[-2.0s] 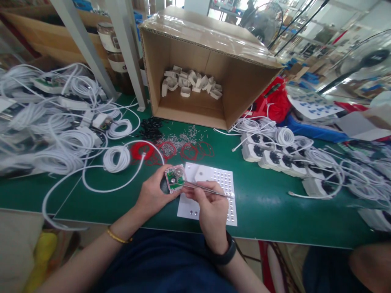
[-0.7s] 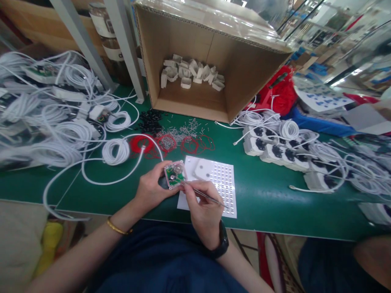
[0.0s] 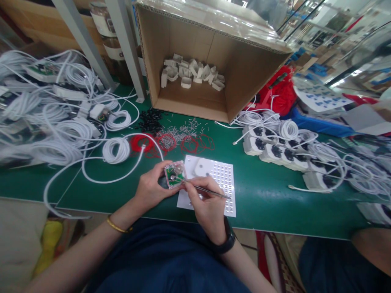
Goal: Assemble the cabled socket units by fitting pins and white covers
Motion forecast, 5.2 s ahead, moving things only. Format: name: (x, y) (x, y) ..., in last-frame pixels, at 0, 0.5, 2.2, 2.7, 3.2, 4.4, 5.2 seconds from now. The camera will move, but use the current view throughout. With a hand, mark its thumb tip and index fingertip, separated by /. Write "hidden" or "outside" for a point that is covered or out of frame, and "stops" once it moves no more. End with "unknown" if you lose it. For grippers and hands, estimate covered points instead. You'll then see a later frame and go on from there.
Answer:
metal tweezers: (205, 190) (205, 184) hidden (193, 174) (196, 174) hidden hidden
white square socket cover: (203, 168) (203, 168) (185, 173) (175, 178) (178, 177) (177, 183) (177, 183)
left hand: (181, 186)/(172, 164) (181, 184)/(173, 162) (179, 186)/(175, 160) (171, 165)/(176, 169) (174, 167)/(180, 165) (172, 116)/(170, 114) (188, 124)/(186, 121)
right hand: (188, 184)/(187, 186) (190, 181)/(191, 181) (176, 186)/(185, 157) (170, 189)/(175, 173) (174, 185)/(178, 176) (214, 137)/(211, 139) (194, 131)/(196, 129)

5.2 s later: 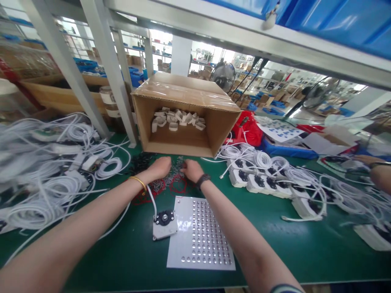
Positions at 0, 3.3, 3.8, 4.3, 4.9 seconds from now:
metal tweezers: hidden (181, 229) (178, 216) (178, 220) (160, 235)
right hand: (181, 170)/(184, 168) (179, 238)/(178, 233) (177, 225)/(177, 223) (183, 227)/(178, 225) (172, 231)/(161, 203)

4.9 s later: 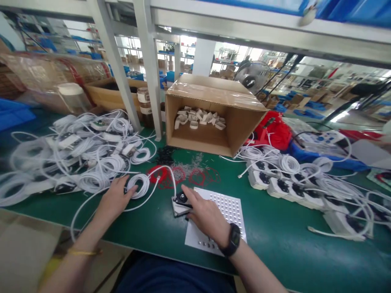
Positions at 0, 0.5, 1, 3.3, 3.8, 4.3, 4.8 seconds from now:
metal tweezers: (183, 214) (205, 211) hidden hidden hidden hidden (200, 214)
socket unit with coiled white cable: (181, 204) (199, 206) (333, 232) hidden hidden hidden hidden
white square socket cover: (181, 212) (197, 216) (301, 225) hidden hidden hidden hidden
socket unit with coiled white cable: hidden hidden hidden hidden (124, 147) (122, 199) (177, 216)
right hand: (193, 214)/(184, 188) (197, 220)/(204, 194) (301, 230)/(313, 221) unknown

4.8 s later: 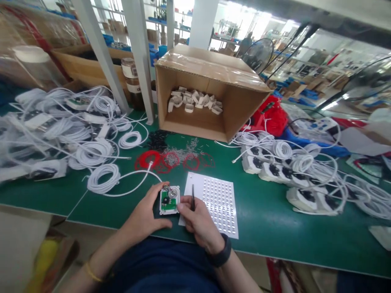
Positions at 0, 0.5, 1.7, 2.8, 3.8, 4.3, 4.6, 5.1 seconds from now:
metal tweezers: (193, 198) (179, 200) (238, 144) (232, 161) (181, 188) (186, 183) (191, 180) (185, 183)
socket unit with coiled white cable: (170, 200) (175, 205) (179, 205) (178, 194) (173, 196) stops
left hand: (171, 211)/(168, 184) (176, 212)/(175, 190) (178, 213)/(179, 190) (181, 206)/(173, 180) (180, 206)/(176, 184) stops
right hand: (177, 204)/(179, 203) (179, 198)/(173, 198) (228, 146)/(230, 150) (229, 163)/(227, 163) (173, 196)/(172, 198) (180, 189)/(179, 191) (185, 188)/(186, 191) (176, 193)/(178, 196)

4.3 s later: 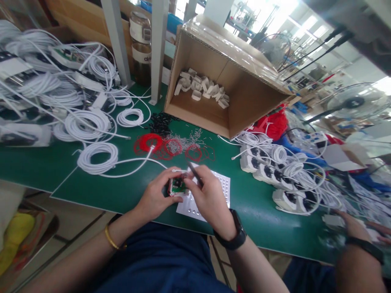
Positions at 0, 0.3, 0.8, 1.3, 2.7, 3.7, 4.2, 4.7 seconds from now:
metal tweezers: (195, 174) (200, 172) (195, 174) (188, 178) (183, 167) (185, 162) (197, 185) (194, 190)
left hand: (184, 199)/(181, 175) (183, 200)/(181, 175) (184, 197)/(181, 175) (182, 197)/(181, 174) (182, 200)/(173, 177) (180, 200)/(179, 178) (179, 194)/(176, 172) (172, 192)/(175, 171)
right hand: (188, 180)/(188, 181) (192, 179)/(194, 183) (185, 183)/(187, 187) (181, 185)/(179, 186) (181, 172)/(183, 174) (185, 171)/(189, 173) (192, 183)/(184, 188) (185, 191)/(180, 189)

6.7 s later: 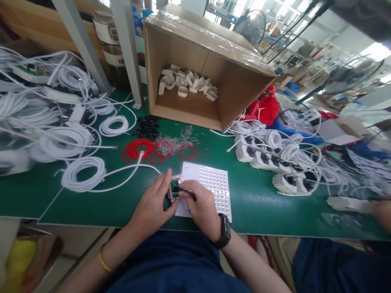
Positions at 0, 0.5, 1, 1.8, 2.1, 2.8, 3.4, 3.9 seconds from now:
metal tweezers: (186, 191) (173, 190) (231, 204) (219, 221) (218, 220) (220, 203) (210, 192) (211, 193)
socket unit with coiled white cable: (175, 189) (174, 188) (177, 188) (175, 214) (175, 214) (178, 194) stops
thin red sealing ring: (175, 189) (176, 188) (177, 188) (175, 214) (175, 214) (178, 194) stops
left hand: (175, 198)/(171, 170) (174, 198)/(172, 170) (179, 198)/(175, 173) (172, 227)/(183, 199) (172, 228)/(183, 199) (180, 208)/(174, 180) stops
right hand: (182, 191)/(177, 188) (181, 190)/(177, 188) (243, 187)/(216, 200) (207, 213)/(205, 215) (206, 213)/(203, 217) (217, 201)/(215, 203) (199, 189)/(199, 191) (197, 190)/(198, 192)

